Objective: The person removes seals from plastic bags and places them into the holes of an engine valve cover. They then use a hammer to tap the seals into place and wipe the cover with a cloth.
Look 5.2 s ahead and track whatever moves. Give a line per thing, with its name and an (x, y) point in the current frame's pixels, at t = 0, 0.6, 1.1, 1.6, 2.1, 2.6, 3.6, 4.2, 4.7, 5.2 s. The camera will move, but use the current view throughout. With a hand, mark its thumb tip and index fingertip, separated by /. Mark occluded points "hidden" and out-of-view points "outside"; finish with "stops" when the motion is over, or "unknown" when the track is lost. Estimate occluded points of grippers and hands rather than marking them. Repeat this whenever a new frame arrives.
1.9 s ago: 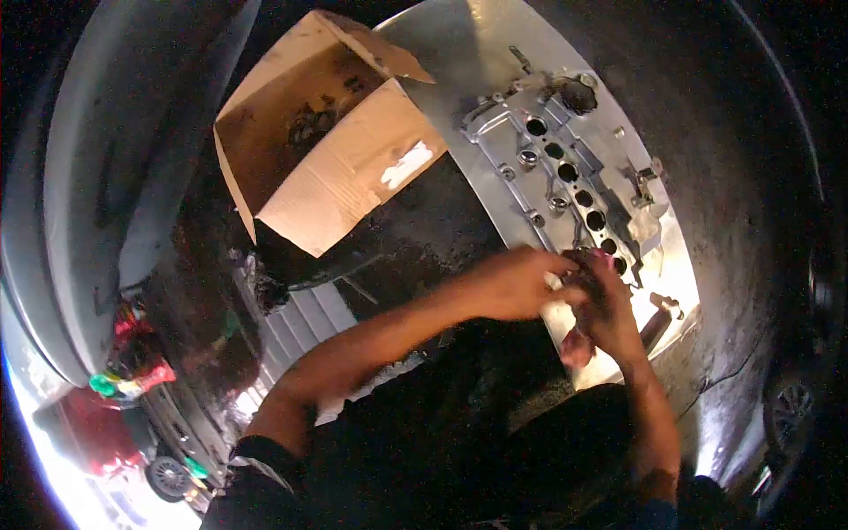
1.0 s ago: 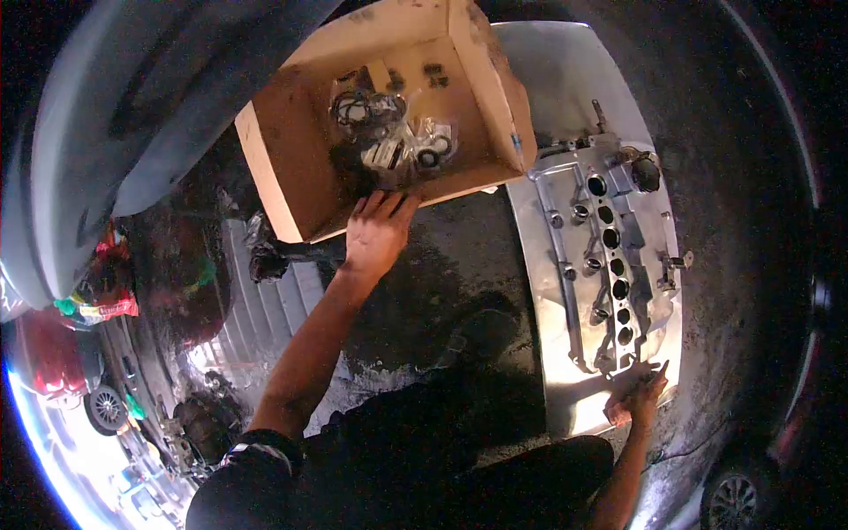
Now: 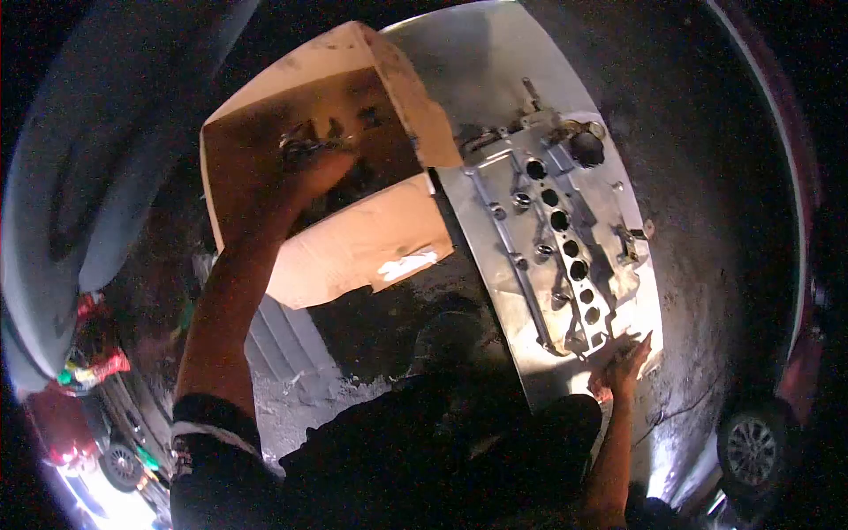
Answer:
bunch of clear plastic bags: (307, 169) (293, 145) (617, 361) (613, 387) (610, 394) (627, 386) (606, 388) (598, 392) stops
left hand: (357, 159)/(353, 135) (291, 153)/(293, 135) (463, 219)/(486, 201) (596, 380)/(600, 360) (586, 376)/(573, 382) (575, 378)/(585, 359) (602, 389)/(592, 385) (595, 391)/(584, 384) stops
right hand: (620, 350)/(651, 330) (648, 359)/(675, 353) (551, 395)/(616, 325) (598, 398)/(608, 380) (607, 406)/(602, 392) (618, 397)/(608, 391) (598, 390)/(600, 387) (592, 390)/(592, 393) stops

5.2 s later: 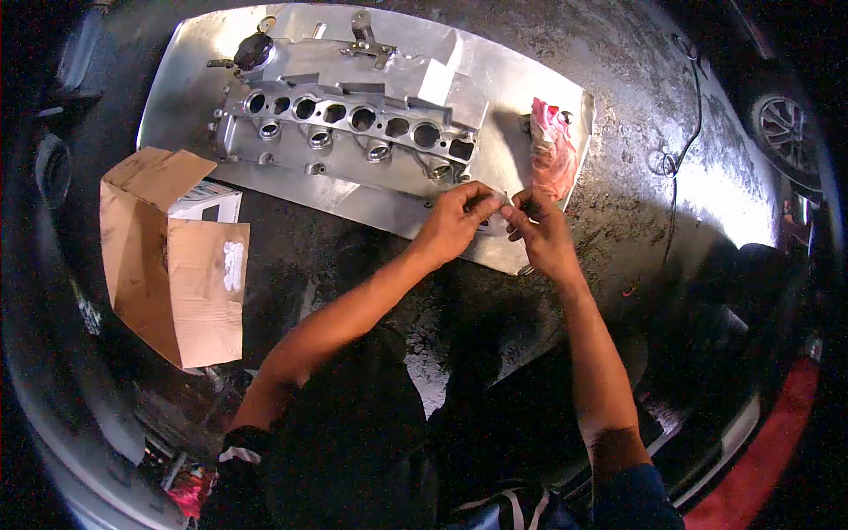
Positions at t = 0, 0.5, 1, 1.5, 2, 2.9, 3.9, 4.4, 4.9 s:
bunch of clear plastic bags: (497, 212) (507, 218) (507, 201) (497, 211) (495, 205) (515, 219) (513, 202) (542, 210) (517, 201)
black rubber ring seal: hidden hidden hidden hidden hidden hidden (533, 199) (525, 199) (452, 157)
left hand: (500, 202)/(495, 205) (506, 215)/(502, 218) (503, 211)/(490, 196) (479, 210)/(488, 188) (490, 203)/(476, 201) (514, 193)/(503, 194) (498, 183)/(509, 169) (526, 214)/(531, 182) (448, 175)/(446, 155)
right hand: (503, 209)/(512, 211) (509, 208)/(518, 208) (512, 216)/(527, 201) (513, 225)/(506, 198) (511, 215)/(514, 200) (519, 225)/(530, 209) (539, 204)/(547, 193) (541, 198)/(522, 203) (477, 221)/(465, 228)

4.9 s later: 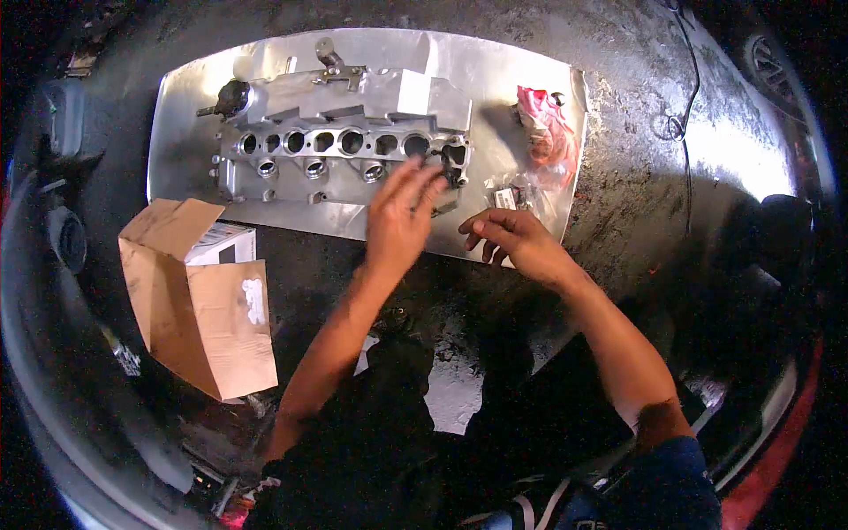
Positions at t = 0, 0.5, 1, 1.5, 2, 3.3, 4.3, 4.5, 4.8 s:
bunch of clear plastic bags: (514, 195) (514, 195) (514, 195) (514, 195) (514, 195) (488, 200) (493, 217) (499, 218) (506, 213)
black rubber ring seal: (439, 167) (415, 145) (406, 137) (415, 145) stops
left hand: (439, 186)/(433, 166) (418, 165)/(420, 134) (411, 147)/(401, 123) (422, 159)/(411, 131) (423, 157)/(421, 136) (483, 210)/(489, 208) (499, 203)/(494, 202) (506, 206)/(503, 199) (502, 212)/(501, 199)
right hand: (476, 227)/(467, 234) (475, 238)/(470, 243) (470, 249)/(466, 254) (466, 253)/(465, 251) (464, 251)/(463, 248) (498, 231)/(503, 207) (507, 219)/(512, 209) (502, 220)/(505, 200) (517, 208)/(518, 198)

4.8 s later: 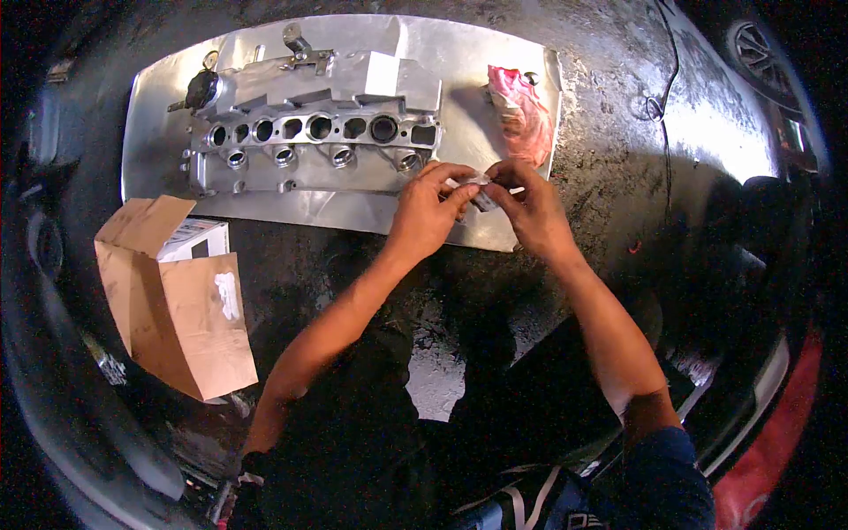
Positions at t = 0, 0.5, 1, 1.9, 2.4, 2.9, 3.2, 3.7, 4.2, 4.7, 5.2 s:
bunch of clear plastic bags: (478, 191) (472, 178) (464, 178) (477, 194) (487, 201) (489, 197) (487, 202) (470, 204) (486, 201) (478, 215) (477, 215)
black rubber ring seal: hidden hidden hidden hidden hidden (485, 169) (482, 175) (477, 186) (485, 192) (310, 129) (314, 128)
left hand: (474, 190)/(473, 177) (465, 176)/(457, 180) (481, 192)/(470, 192) (477, 191)/(474, 187) (502, 203)/(498, 200) (473, 181)/(462, 165) (477, 176)/(473, 158) (463, 165)/(464, 158) (474, 196)/(475, 179) (305, 128)/(299, 120) (322, 137)/(306, 115)
right hand: (489, 186)/(491, 176) (482, 186)/(495, 164) (477, 195)/(485, 186) (485, 193)/(491, 187) (505, 172)/(509, 170) (505, 167)/(509, 164) (494, 173)/(498, 166) (492, 175)/(492, 163) (490, 182)/(494, 163) (503, 185)/(504, 167) (501, 182)/(500, 166)

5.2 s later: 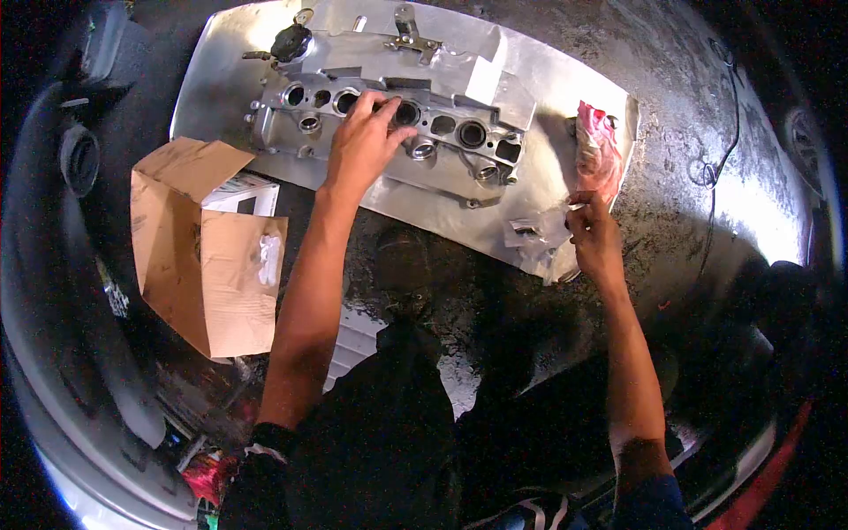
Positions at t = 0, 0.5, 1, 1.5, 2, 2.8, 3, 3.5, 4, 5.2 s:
bunch of clear plastic bags: (541, 241) (537, 241) (535, 243) (534, 242) (530, 241) (556, 218) (555, 199) (544, 193) (551, 188) (549, 175)
left hand: (412, 126)/(399, 100) (390, 101)/(378, 91) (419, 128)/(402, 97) (417, 124)/(403, 101) (411, 126)/(407, 102) (540, 237)/(534, 203) (550, 238)/(541, 199) (521, 201)/(526, 198) (531, 200)/(531, 204) (540, 197)/(541, 202)
right hand: (570, 215)/(574, 200) (566, 219)/(569, 202) (562, 222)/(564, 205) (559, 220)/(561, 202) (556, 218)/(558, 201) (589, 197)/(588, 188) (590, 195)/(585, 184) (584, 202)/(579, 189) (547, 224)/(559, 210) (576, 204)/(577, 198)

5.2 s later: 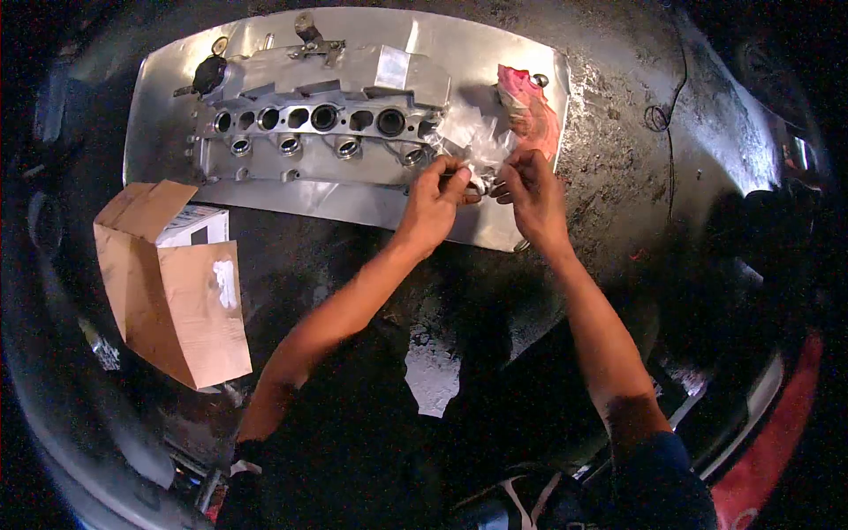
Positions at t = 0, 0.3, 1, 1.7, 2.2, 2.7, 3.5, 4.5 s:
bunch of clear plastic bags: (474, 146) (477, 140) (518, 121) (492, 132) (488, 147) (509, 180) (479, 188) (455, 181)
black rubber ring seal: (473, 188) (480, 180) (469, 186) (467, 178) (465, 171) (480, 186) (442, 180) (265, 116)
black rubber ring seal: hidden hidden (524, 146) (498, 162) (509, 161) (520, 160) (472, 168) hidden
left hand: (467, 169)/(471, 174) (480, 185)/(472, 176) (482, 185)/(477, 173) (468, 170)/(471, 160) (491, 173)/(479, 162) (493, 176)/(487, 173) (472, 191)/(476, 149) (279, 127)/(265, 103)
right hand: (509, 169)/(510, 162) (500, 179)/(506, 174) (533, 155)/(538, 148) (507, 175)/(514, 162) (493, 193)/(506, 176) (525, 163)/(531, 157) (479, 166)/(474, 159) (468, 179)/(470, 159)

